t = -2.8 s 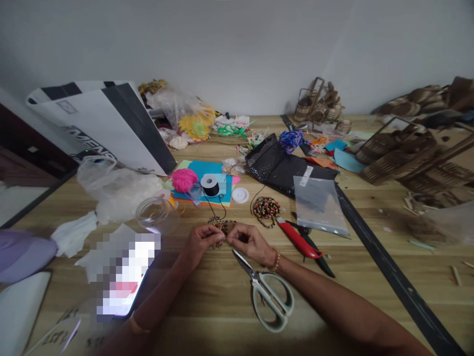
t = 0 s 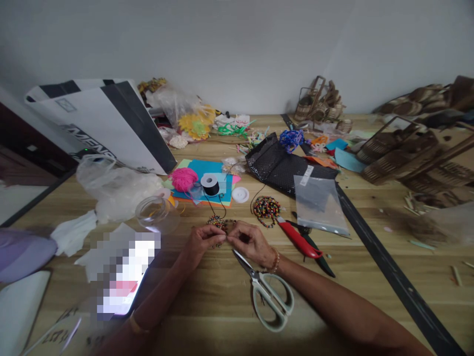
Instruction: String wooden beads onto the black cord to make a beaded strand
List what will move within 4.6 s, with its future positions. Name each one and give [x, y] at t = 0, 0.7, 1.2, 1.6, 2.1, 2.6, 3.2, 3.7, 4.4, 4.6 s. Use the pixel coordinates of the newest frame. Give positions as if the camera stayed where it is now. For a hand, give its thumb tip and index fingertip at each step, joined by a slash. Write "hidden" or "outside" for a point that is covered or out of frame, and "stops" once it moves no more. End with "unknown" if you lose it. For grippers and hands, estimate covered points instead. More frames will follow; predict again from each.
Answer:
black cord: [227, 236] [228, 237] [228, 237] [227, 238] [227, 237] [234, 225] [232, 225] [237, 225] [241, 227] [241, 227]
left hand: [226, 239]/[224, 237] [224, 235]/[223, 234] [226, 238]/[224, 238] [225, 239]/[222, 240] [226, 235]/[222, 240] [217, 229]/[217, 231] [225, 225]/[228, 225] [237, 219]/[236, 228] [239, 206]/[246, 203] unknown
right hand: [228, 238]/[231, 244] [228, 239]/[231, 244] [228, 239]/[231, 244] [227, 240]/[229, 245] [227, 239]/[229, 244] [236, 223]/[238, 228] [234, 229]/[233, 224] [237, 225]/[237, 224] [244, 215]/[246, 218] [244, 215]/[246, 219]

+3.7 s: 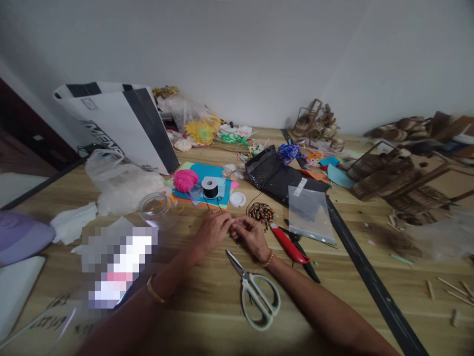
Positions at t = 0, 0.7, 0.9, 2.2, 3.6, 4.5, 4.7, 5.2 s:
black cord: [233, 225] [236, 228] [237, 228] [235, 227] [226, 235] stops
small wooden bead: hidden hidden hidden [229, 210] [221, 232] stops
left hand: [233, 221]/[231, 229] [236, 209]/[243, 208] unknown
right hand: [233, 225]/[233, 225] [240, 217]/[242, 221] [239, 217]/[242, 221] [236, 222]/[238, 226] [225, 241]/[229, 246] stops

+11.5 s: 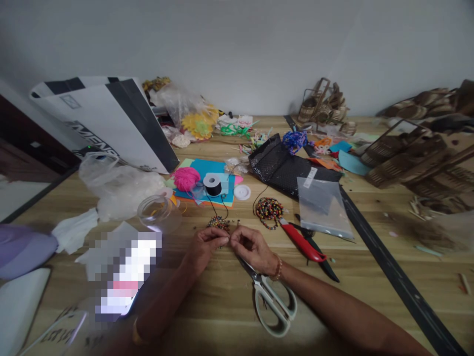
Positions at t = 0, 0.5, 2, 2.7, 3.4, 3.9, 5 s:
left hand: [230, 241]/[225, 238] [229, 239]/[225, 238] [228, 236]/[226, 239] [231, 239]/[227, 245] [224, 233]/[224, 234] [222, 231]/[223, 232] [227, 235]/[227, 237]
right hand: [230, 243]/[233, 247] [230, 243]/[233, 246] [229, 239]/[228, 240] [229, 242]/[229, 243] [230, 239]/[227, 239] [230, 237]/[227, 239] [236, 243]/[235, 247]

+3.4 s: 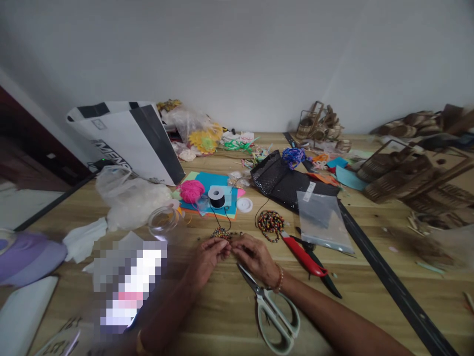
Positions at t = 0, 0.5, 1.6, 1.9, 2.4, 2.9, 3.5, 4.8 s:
right hand: [234, 250]/[230, 251] [234, 248]/[231, 250] [239, 254]/[238, 258] stops

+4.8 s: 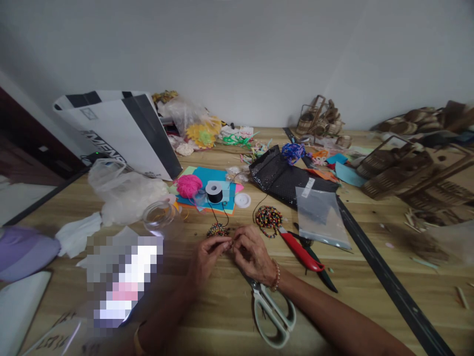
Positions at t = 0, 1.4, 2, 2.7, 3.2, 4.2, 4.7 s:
left hand: [229, 244]/[233, 241] [229, 246]/[233, 244] [229, 246]/[233, 242] [229, 245]/[233, 243] [230, 245]/[232, 244] [230, 246]/[228, 247] [230, 248]/[226, 249]

